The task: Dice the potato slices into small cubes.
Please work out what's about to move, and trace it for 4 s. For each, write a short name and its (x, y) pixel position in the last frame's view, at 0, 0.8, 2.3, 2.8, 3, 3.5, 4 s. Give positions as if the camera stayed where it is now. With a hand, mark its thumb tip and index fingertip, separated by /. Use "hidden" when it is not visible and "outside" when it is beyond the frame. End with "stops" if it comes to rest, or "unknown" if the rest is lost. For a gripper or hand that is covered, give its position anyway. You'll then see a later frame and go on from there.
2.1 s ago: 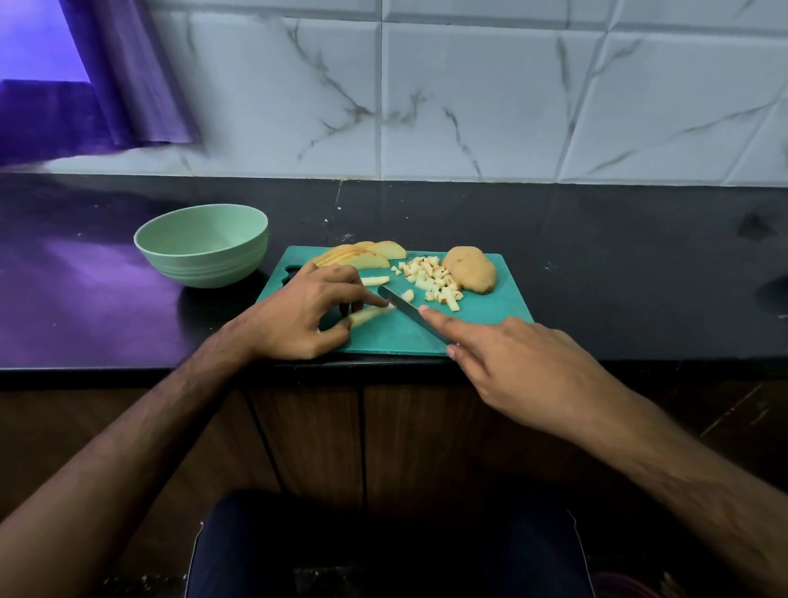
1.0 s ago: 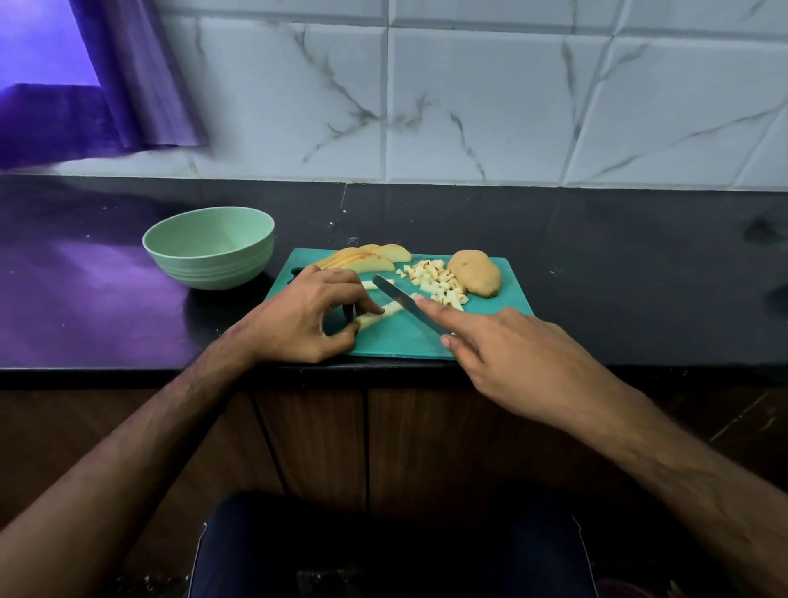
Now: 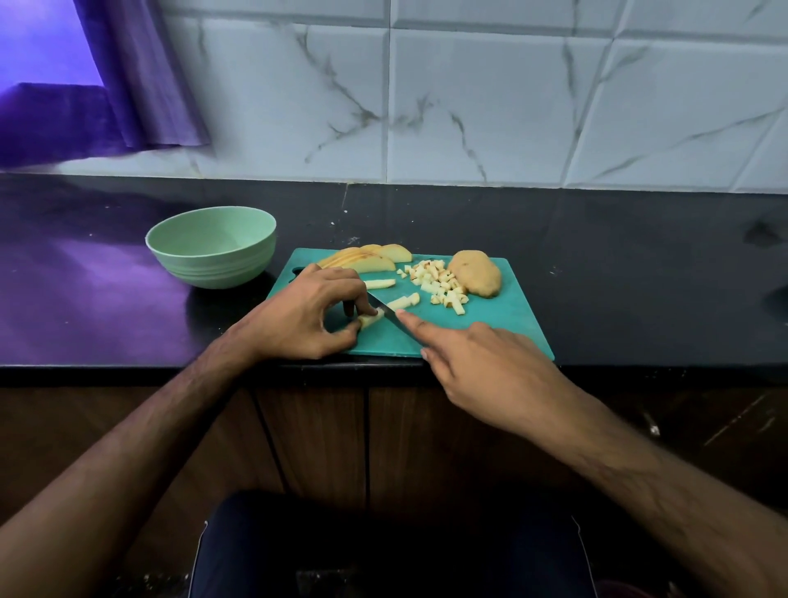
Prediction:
knife with black handle: (412, 333) (414, 329) (401, 337) (402, 338) (395, 341) (401, 350) (439, 321)
thick potato strip: (383, 312) (383, 311) (391, 306) (392, 306) (391, 306) (393, 305) (423, 291)
left hand: (359, 325)/(369, 318) (361, 323)/(362, 318) (366, 318)/(359, 318) (363, 319)/(351, 314) (365, 318)/(351, 313) (329, 272)/(345, 263) (346, 289)/(361, 276)
right hand: (419, 336)/(394, 291) (424, 327)/(397, 283) (406, 339)/(384, 294) (408, 342)/(385, 293) (398, 347)/(377, 297) (412, 357)/(382, 304) (448, 321)/(422, 285)

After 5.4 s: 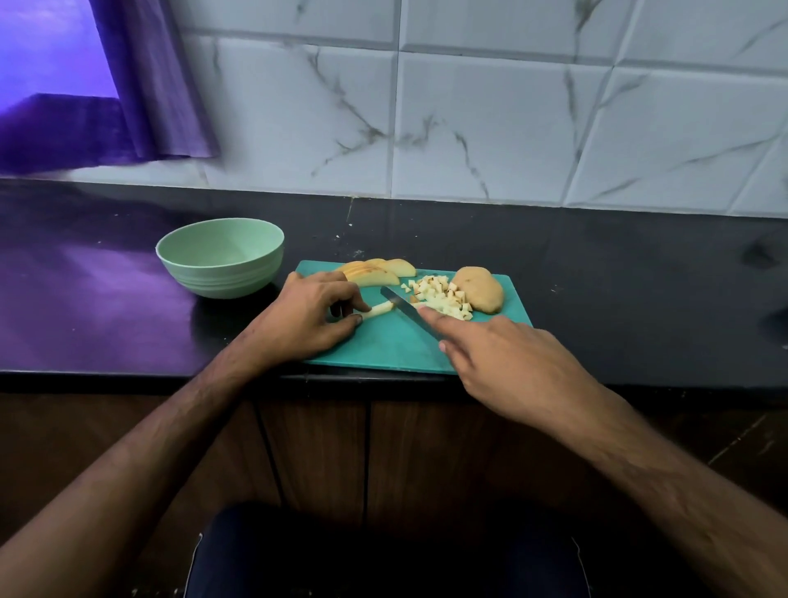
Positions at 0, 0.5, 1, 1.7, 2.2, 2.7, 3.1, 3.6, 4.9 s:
knife with black handle: (431, 329) (424, 327) (411, 335) (405, 337) (399, 344) (396, 345) (399, 333) (387, 344) (459, 285)
pale potato strip: (376, 311) (373, 311) (367, 313) (367, 313) (370, 312) (372, 311) (365, 314) (373, 311) (392, 294)
left hand: (360, 316)/(363, 312) (356, 317)/(364, 315) (349, 318)/(365, 315) (346, 325)/(346, 322) (347, 324)/(345, 324) (347, 326)/(343, 324) (346, 324)/(342, 307) (350, 323)/(339, 305) (338, 298)/(349, 266)
right hand: (441, 328)/(421, 286) (430, 327)/(409, 289) (415, 334)/(395, 296) (411, 334)/(391, 295) (406, 346)/(385, 302) (403, 350)/(382, 304) (404, 331)/(382, 290) (392, 343)/(370, 303) (463, 288)/(443, 251)

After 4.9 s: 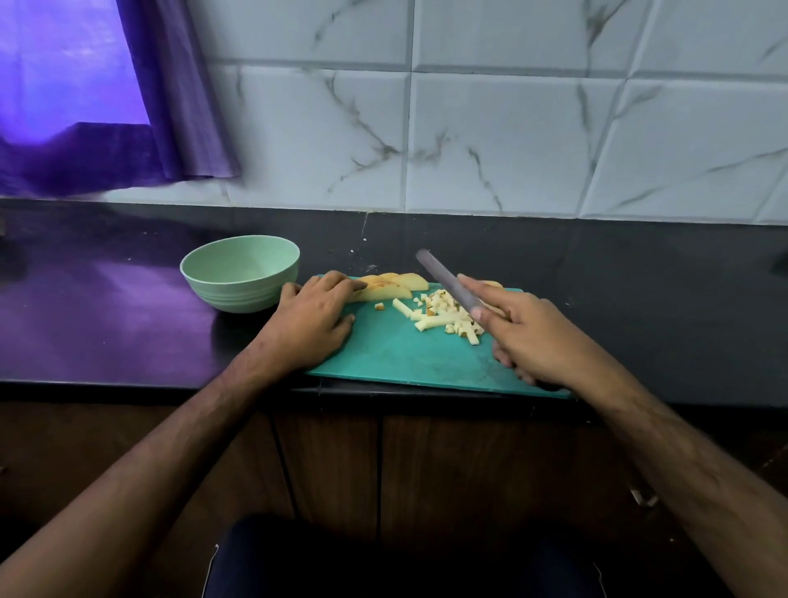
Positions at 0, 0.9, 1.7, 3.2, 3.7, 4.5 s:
knife with black handle: (469, 300) (461, 280) (432, 335) (426, 364) (434, 329) (439, 360)
potato slice with skin edge: hidden (367, 276) (389, 335) stops
left hand: (351, 312)/(362, 281) (377, 279)/(374, 269) (372, 339)/(374, 329) (388, 339)/(375, 333) (378, 334)/(380, 325) (380, 344)/(384, 342)
right hand: (473, 303)/(453, 267) (462, 275)/(457, 236) (436, 336)/(410, 305) (437, 378)/(417, 328) (436, 328)/(413, 298) (449, 371)/(427, 324)

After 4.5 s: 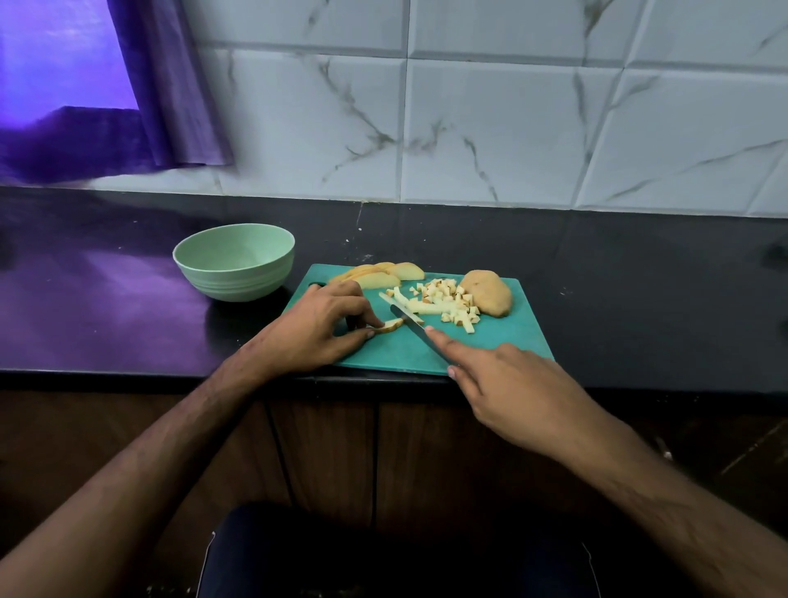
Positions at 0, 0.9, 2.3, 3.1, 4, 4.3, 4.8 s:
knife with black handle: (436, 348) (432, 332) (417, 348) (401, 347) (392, 350) (385, 347) (381, 349)
left hand: (376, 332)/(380, 330) (377, 331)/(381, 326) (371, 335)/(367, 332) (359, 338)/(363, 336) (355, 337)/(347, 314) (344, 326)/(343, 310) (326, 326)/(338, 315)
right hand: (445, 358)/(423, 312) (436, 334)/(413, 298) (423, 354)/(402, 305) (406, 355)/(390, 307) (398, 350)/(379, 305) (388, 348)/(371, 303) (385, 355)/(369, 306)

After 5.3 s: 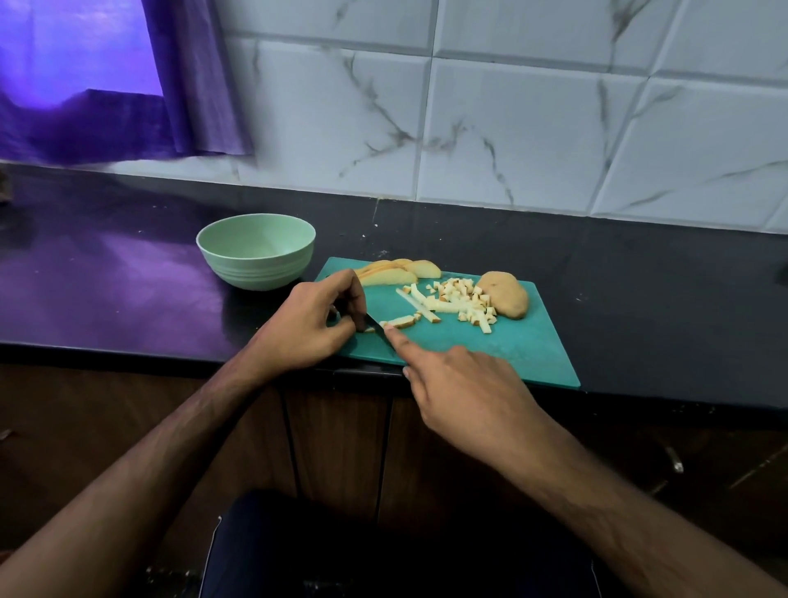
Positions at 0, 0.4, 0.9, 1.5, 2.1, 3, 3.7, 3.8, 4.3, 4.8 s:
knife with black handle: (399, 350) (413, 330) (488, 277) (488, 280) (487, 278) (485, 280) (432, 349) (451, 340) (451, 333) (468, 322)
potato slice with skin edge: (393, 324) (394, 324) (394, 324) (394, 324) (394, 324) (394, 324) (400, 321) (412, 316) hidden hidden
thin potato sliver: (417, 306) (417, 306) (417, 306) (424, 307) (430, 309) (396, 274) (372, 291) (374, 294) (374, 267) (388, 300)
left hand: (346, 321)/(361, 312) (352, 324)/(363, 314) (382, 310)/(394, 302) (436, 319)/(440, 318) (435, 322)/(443, 318) (371, 270)/(382, 262) (358, 285)/(357, 273) (359, 289)/(357, 275) (347, 271)/(349, 258) (367, 295)/(364, 284)
right hand: (404, 359)/(387, 306) (421, 333)/(396, 288) (494, 272)/(489, 232) (494, 275)/(488, 236) (493, 275)/(488, 235) (489, 278)/(482, 238) (445, 358)/(415, 311) (461, 350)/(433, 307) (458, 337)/(429, 304) (475, 318)/(451, 293)

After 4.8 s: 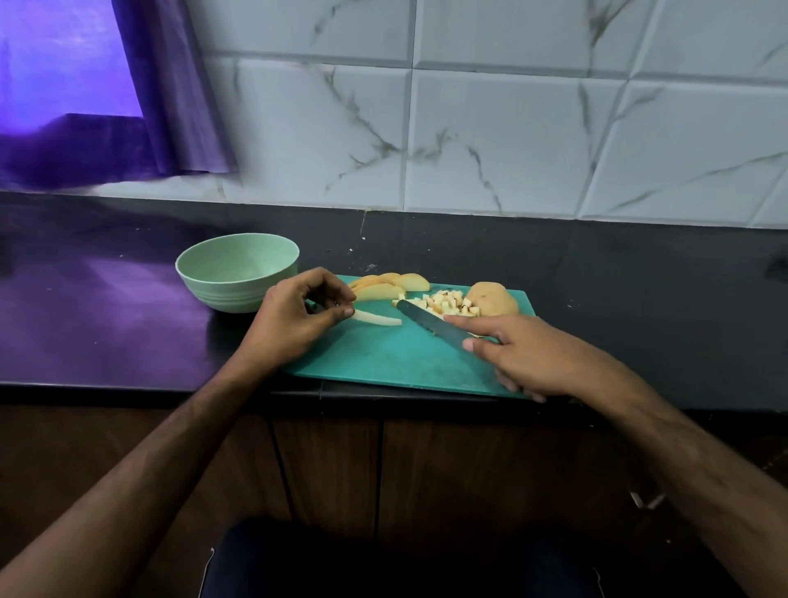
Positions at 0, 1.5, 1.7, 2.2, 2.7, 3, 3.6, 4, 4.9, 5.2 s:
knife with black handle: (457, 337) (438, 354) (444, 353) (435, 347) (432, 353) (429, 358) (425, 358) (421, 360) (417, 350) (409, 361)
thin potato sliver: (374, 318) (379, 327) (380, 327) (382, 328) (382, 332) (382, 335) stops
left hand: (353, 313)/(349, 303) (364, 336)/(369, 324) (364, 336)/(370, 325) (367, 339)/(371, 326) (368, 339)/(373, 327) (371, 344)/(372, 336) (350, 345)/(373, 337) (354, 344)/(372, 337) (358, 344)/(368, 339) (357, 344)/(365, 340)
right hand: (463, 333)/(438, 307) (444, 356)/(421, 318) (449, 356)/(423, 320) (443, 349)/(418, 312) (438, 356)/(417, 316) (439, 370)/(418, 317) (434, 366)/(411, 317) (430, 368)/(407, 319) (428, 352)/(404, 307) (417, 367)/(395, 319)

